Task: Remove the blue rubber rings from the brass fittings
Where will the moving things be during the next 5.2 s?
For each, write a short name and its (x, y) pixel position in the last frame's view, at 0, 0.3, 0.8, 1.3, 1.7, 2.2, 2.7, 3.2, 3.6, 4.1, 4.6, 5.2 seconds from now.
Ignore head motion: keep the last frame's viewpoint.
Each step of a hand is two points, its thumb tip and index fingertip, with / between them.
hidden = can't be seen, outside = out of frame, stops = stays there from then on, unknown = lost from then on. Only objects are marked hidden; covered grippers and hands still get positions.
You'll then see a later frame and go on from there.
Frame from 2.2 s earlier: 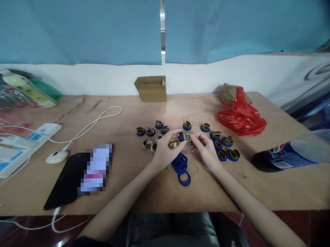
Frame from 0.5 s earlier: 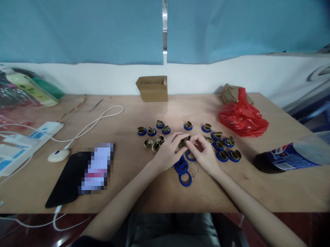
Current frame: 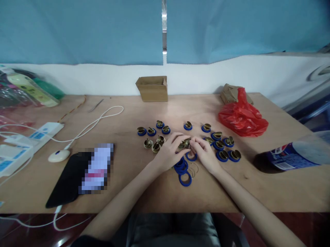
brass fitting: (185, 143) (186, 144) (183, 142) (180, 138) (175, 134) (166, 129) (168, 131) (168, 135) (166, 136) (167, 137) hidden hidden
brass fitting: (208, 140) (208, 140) (208, 140) (208, 140) (208, 140) (208, 140) (208, 140) (208, 140) (202, 138) (191, 139) (190, 139) (186, 138)
blue rubber ring: hidden hidden hidden (209, 143) (209, 143) (209, 143) (209, 143) (206, 142) (201, 140) (190, 140) (189, 140) (184, 136)
left hand: (188, 148)/(190, 137) (190, 150)/(191, 138) (188, 146)/(187, 136) (185, 143)/(183, 133) (181, 139)/(177, 131) (170, 132)/(168, 124) (171, 134)/(169, 126) (170, 137)/(171, 131) (170, 137)/(170, 133) (171, 137)/(171, 134) (186, 144)/(186, 144) (184, 142)/(185, 138)
right hand: (189, 140)/(194, 150) (188, 141)/(194, 150) (189, 138)/(192, 148) (188, 141)/(189, 149) (188, 142)/(187, 149) (188, 142)/(188, 148) (189, 142)/(188, 148) (212, 138)/(210, 137) (206, 138)/(204, 138) (197, 138)/(195, 139) (196, 138)/(195, 139) (190, 142)/(191, 136)

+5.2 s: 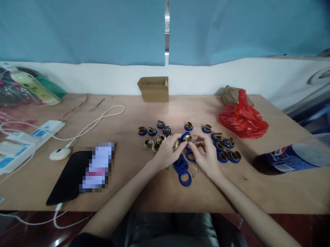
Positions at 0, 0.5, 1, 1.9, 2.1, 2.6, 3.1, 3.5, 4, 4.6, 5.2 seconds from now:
right hand: (191, 142)/(191, 136) (190, 142)/(189, 134) (190, 142)/(191, 135) (188, 143)/(191, 139) (189, 143)/(192, 144) (189, 143)/(191, 140) stops

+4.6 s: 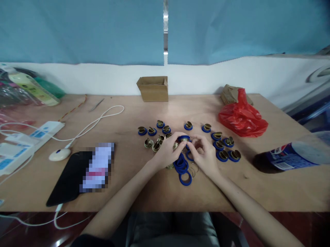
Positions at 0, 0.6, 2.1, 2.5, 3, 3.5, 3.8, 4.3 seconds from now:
blue rubber ring: (184, 138) (183, 138) (185, 140) (186, 140) (186, 141) (189, 143) stops

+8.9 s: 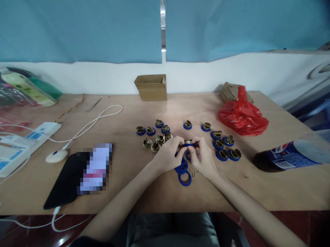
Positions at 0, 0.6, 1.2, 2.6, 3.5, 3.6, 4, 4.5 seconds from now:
blue rubber ring: (188, 145) (187, 141) (188, 142) (182, 141) stops
left hand: (184, 147)/(184, 147) (183, 144)/(182, 143) (184, 145)/(183, 146) (180, 139)/(180, 137) (180, 139)/(180, 136) (180, 138)/(179, 136) (180, 139)/(180, 137) (178, 141)/(182, 140)
right hand: (190, 145)/(191, 145) (189, 142)/(193, 139) (191, 142)/(192, 144) (187, 143)/(188, 142) (186, 143)/(187, 143) (186, 143)/(187, 143) (185, 144)/(187, 143) (185, 146)/(184, 147)

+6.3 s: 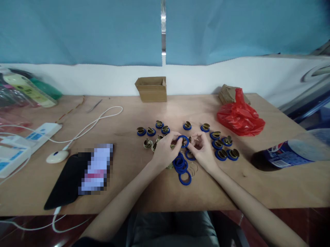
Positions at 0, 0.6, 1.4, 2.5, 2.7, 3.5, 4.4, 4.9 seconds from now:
brass fitting: (188, 141) (190, 142) (181, 144) (181, 144) hidden hidden hidden hidden
blue rubber ring: (183, 141) (180, 140) (188, 143) (199, 131) (191, 140) (191, 144) hidden hidden
brass fitting: (216, 134) (216, 134) (216, 134) (216, 134) (216, 134) (214, 135) (186, 139) (185, 140)
blue rubber ring: (214, 137) (214, 137) (214, 137) (214, 137) (214, 137) (212, 137) (184, 138) (184, 138)
left hand: (180, 139)/(182, 137) (180, 137)/(180, 134) (185, 145)/(188, 138) (186, 147)/(188, 147) (185, 145)/(185, 147) (184, 144)/(185, 147) (186, 143)/(187, 138) (187, 144)/(188, 138)
right hand: (185, 142)/(193, 138) (190, 138)/(195, 138) (188, 140)/(192, 141) (196, 135)/(199, 137) (189, 142)/(192, 145) (217, 134)/(214, 135) (192, 144)/(190, 140) (190, 142)/(189, 136)

